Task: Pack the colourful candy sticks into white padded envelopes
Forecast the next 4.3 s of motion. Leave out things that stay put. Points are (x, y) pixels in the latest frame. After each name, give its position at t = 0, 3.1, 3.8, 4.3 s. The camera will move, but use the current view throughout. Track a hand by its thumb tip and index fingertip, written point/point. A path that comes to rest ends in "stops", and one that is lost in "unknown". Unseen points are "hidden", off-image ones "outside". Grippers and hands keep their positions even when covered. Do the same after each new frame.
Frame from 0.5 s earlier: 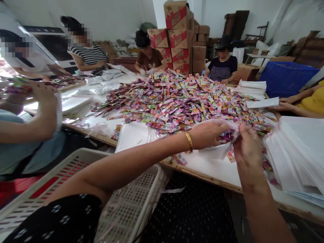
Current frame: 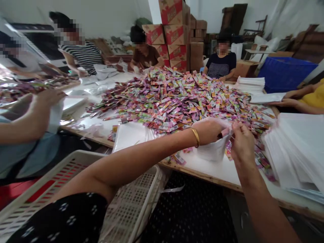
white padded envelope: (213, 145) (206, 163) (220, 177) (218, 167)
right hand: (235, 121)/(234, 127) (209, 191)/(208, 199) (247, 205)/(249, 192) (233, 206)/(227, 199)

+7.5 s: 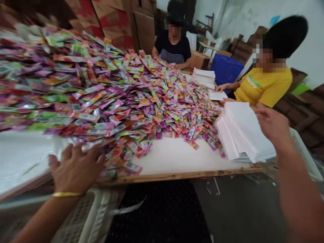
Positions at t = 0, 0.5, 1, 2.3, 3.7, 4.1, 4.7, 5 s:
white padded envelope: (249, 125) (239, 120) hidden (202, 163) stops
bunch of colourful candy sticks: hidden hidden hidden (158, 146) (187, 148) (184, 150) (180, 149) (178, 149)
left hand: (102, 152)/(103, 144) (164, 152)/(165, 141) (195, 133)/(194, 124) (150, 153)/(151, 143) (166, 135)/(167, 136) (163, 146)/(165, 137) (166, 135)/(166, 137) (164, 140)/(165, 145)
right hand: (252, 112)/(252, 114) (232, 105)/(238, 114) unknown

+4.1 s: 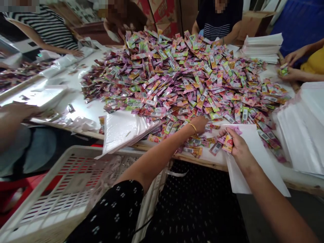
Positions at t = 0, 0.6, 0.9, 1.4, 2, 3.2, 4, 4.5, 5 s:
white padded envelope: (253, 161) (253, 161) (253, 161) (253, 161) (253, 161) (247, 159) (221, 177) (224, 177) hidden
bunch of colourful candy sticks: (228, 140) (224, 138) (221, 138) (218, 135) (237, 138) (210, 122) (216, 125) (206, 131) (218, 94)
left hand: (205, 131)/(207, 123) (210, 122)/(210, 123) (209, 127)/(208, 131) (217, 128)/(219, 129) (203, 142)/(199, 141) (216, 128)/(213, 130) (215, 132)/(213, 118) (212, 141)/(207, 131) (217, 109)/(212, 107)
right hand: (225, 127)/(226, 129) (222, 125)/(222, 125) (219, 123)/(217, 123) (218, 123)/(217, 122) (237, 127)/(238, 127) (238, 135)/(238, 132) (209, 145)/(205, 144) (212, 135)/(210, 137) unknown

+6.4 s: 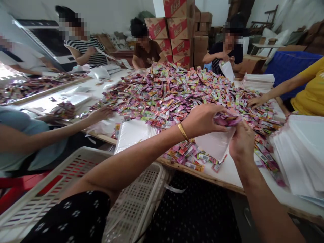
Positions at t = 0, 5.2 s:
left hand: (228, 127)/(232, 116) (203, 146)/(204, 142)

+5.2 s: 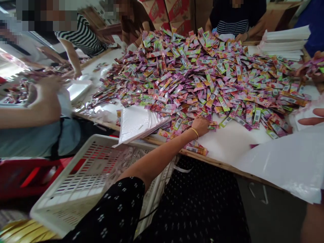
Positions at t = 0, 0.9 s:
left hand: (208, 129)/(208, 125) (194, 137)/(192, 131)

